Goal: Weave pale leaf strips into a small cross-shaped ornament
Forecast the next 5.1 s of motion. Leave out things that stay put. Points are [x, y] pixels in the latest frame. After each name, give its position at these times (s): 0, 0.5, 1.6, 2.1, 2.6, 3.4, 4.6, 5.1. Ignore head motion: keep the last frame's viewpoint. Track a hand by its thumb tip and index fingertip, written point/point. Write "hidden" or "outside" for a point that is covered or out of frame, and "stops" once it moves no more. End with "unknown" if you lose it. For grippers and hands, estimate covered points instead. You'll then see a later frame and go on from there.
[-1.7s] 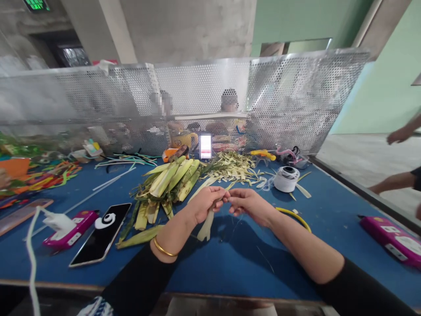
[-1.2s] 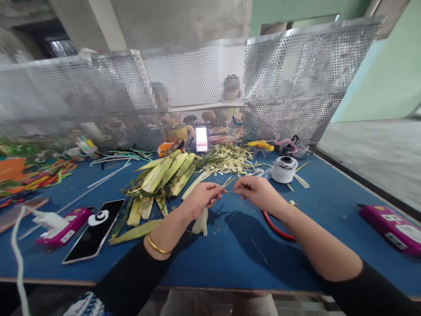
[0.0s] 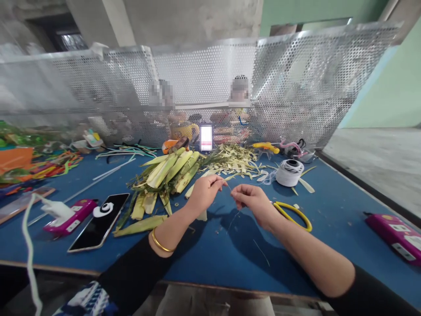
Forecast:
bundle of pale leaf strips: [210, 195] [215, 207] [211, 196] [215, 199] [213, 204] [214, 203] [213, 213] [217, 213]
left hand: [223, 181]/[227, 188] [238, 204]/[237, 208] [226, 183]/[226, 187] [233, 192]/[232, 195] [231, 202]/[231, 205] [233, 200]/[233, 204] [236, 189]/[232, 195] [232, 191]/[227, 192]
right hand: [229, 193]/[233, 197] [238, 191]/[241, 195] [230, 195]/[232, 198] [234, 191]/[238, 194] [237, 192]/[236, 198] [237, 191]/[237, 196] [235, 186]/[235, 192] [232, 196]/[226, 194]

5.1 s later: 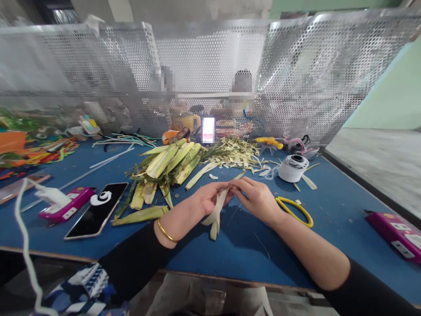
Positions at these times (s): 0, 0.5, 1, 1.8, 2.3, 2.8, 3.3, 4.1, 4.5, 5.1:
bundle of pale leaf strips: [218, 205] [220, 211] [219, 213] [219, 218] [218, 221] [215, 219] [217, 220] [215, 221] [216, 217] [217, 218]
left hand: [234, 184]/[229, 185] [235, 189]/[234, 190] [233, 189]/[233, 187] [233, 189]/[232, 193] [234, 191]/[234, 194] [235, 192]/[233, 194] [234, 194]/[233, 197] [234, 198]/[238, 201] [237, 194]/[236, 198] [236, 194]/[235, 194]
right hand: [235, 189]/[228, 187] [237, 184]/[236, 190] [235, 184]/[236, 188] [238, 192]/[233, 190] [238, 193]/[234, 194] [238, 194]/[234, 198] [248, 198]/[245, 197] [235, 187]/[239, 192] [239, 188]/[240, 189] [238, 199]/[240, 202]

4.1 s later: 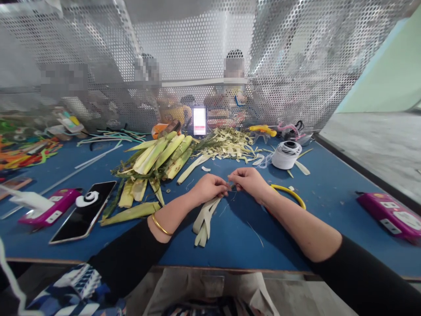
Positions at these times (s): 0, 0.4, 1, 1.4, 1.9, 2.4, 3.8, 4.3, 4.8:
bundle of pale leaf strips: [208, 213] [209, 210] [210, 210] [210, 209] [208, 210] [207, 211] [210, 203] [207, 208] [208, 207]
left hand: [227, 189]/[231, 192] [229, 185]/[229, 189] [228, 185]/[227, 185] [227, 187]/[225, 185] [222, 186]/[224, 185] [222, 183]/[224, 184] [215, 178]/[216, 182] [216, 178]/[214, 183] [222, 173]/[220, 178]
right hand: [227, 178]/[231, 183] [231, 179]/[232, 180] [230, 190]/[233, 193] [231, 181]/[226, 174] [232, 187]/[225, 182] [230, 187]/[224, 184] [234, 183]/[233, 187] [224, 183]/[226, 187] [226, 184]/[228, 186]

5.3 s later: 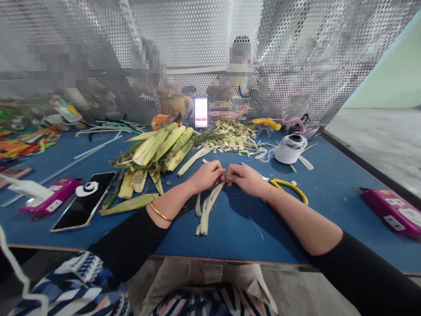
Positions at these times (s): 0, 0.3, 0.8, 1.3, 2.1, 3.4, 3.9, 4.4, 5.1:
left hand: [225, 170]/[221, 177] [228, 170]/[221, 178] [227, 182]/[228, 181] [232, 178]/[226, 181] [230, 175]/[223, 175] [231, 175]/[224, 172] [221, 171]/[224, 170] [225, 170]/[226, 172] [227, 170]/[225, 173]
right hand: [227, 177]/[230, 181] [227, 177]/[228, 180] [225, 176]/[227, 179] [230, 178]/[226, 176] [232, 174]/[231, 176] [233, 178]/[227, 169] [232, 178]/[225, 170] [228, 174]/[225, 175] [227, 174]/[226, 174]

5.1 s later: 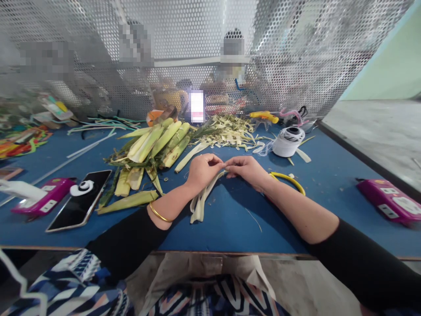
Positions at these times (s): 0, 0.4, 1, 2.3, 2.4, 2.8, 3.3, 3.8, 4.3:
bundle of pale leaf strips: [205, 194] [205, 194] [207, 192] [210, 184] [210, 185] [208, 188] [208, 192] [206, 199] [208, 181]
right hand: [225, 169]/[224, 169] [224, 168]/[225, 170] [226, 166]/[227, 167] [231, 159]/[234, 162] [231, 158]/[234, 161] [225, 161]/[228, 167] [224, 161]/[228, 168] [220, 165]/[224, 170] [229, 153]/[230, 157]

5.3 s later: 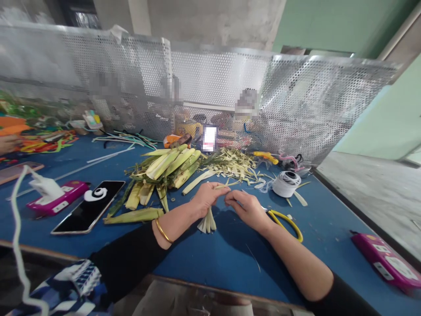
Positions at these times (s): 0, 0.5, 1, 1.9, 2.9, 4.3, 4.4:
scissors with red and yellow handles: [276, 220] [268, 220] [265, 217] [248, 242] [236, 231] [260, 208] [261, 209]
bundle of pale leaf strips: [209, 208] [205, 202] [204, 197] [204, 189] [204, 188] [216, 181] [216, 186]
right hand: [229, 201]/[227, 207] [253, 210]/[251, 207] [271, 223]/[266, 208] [253, 210]/[227, 223] [241, 204]/[218, 215] [258, 207]/[259, 204] [258, 208]/[261, 207]

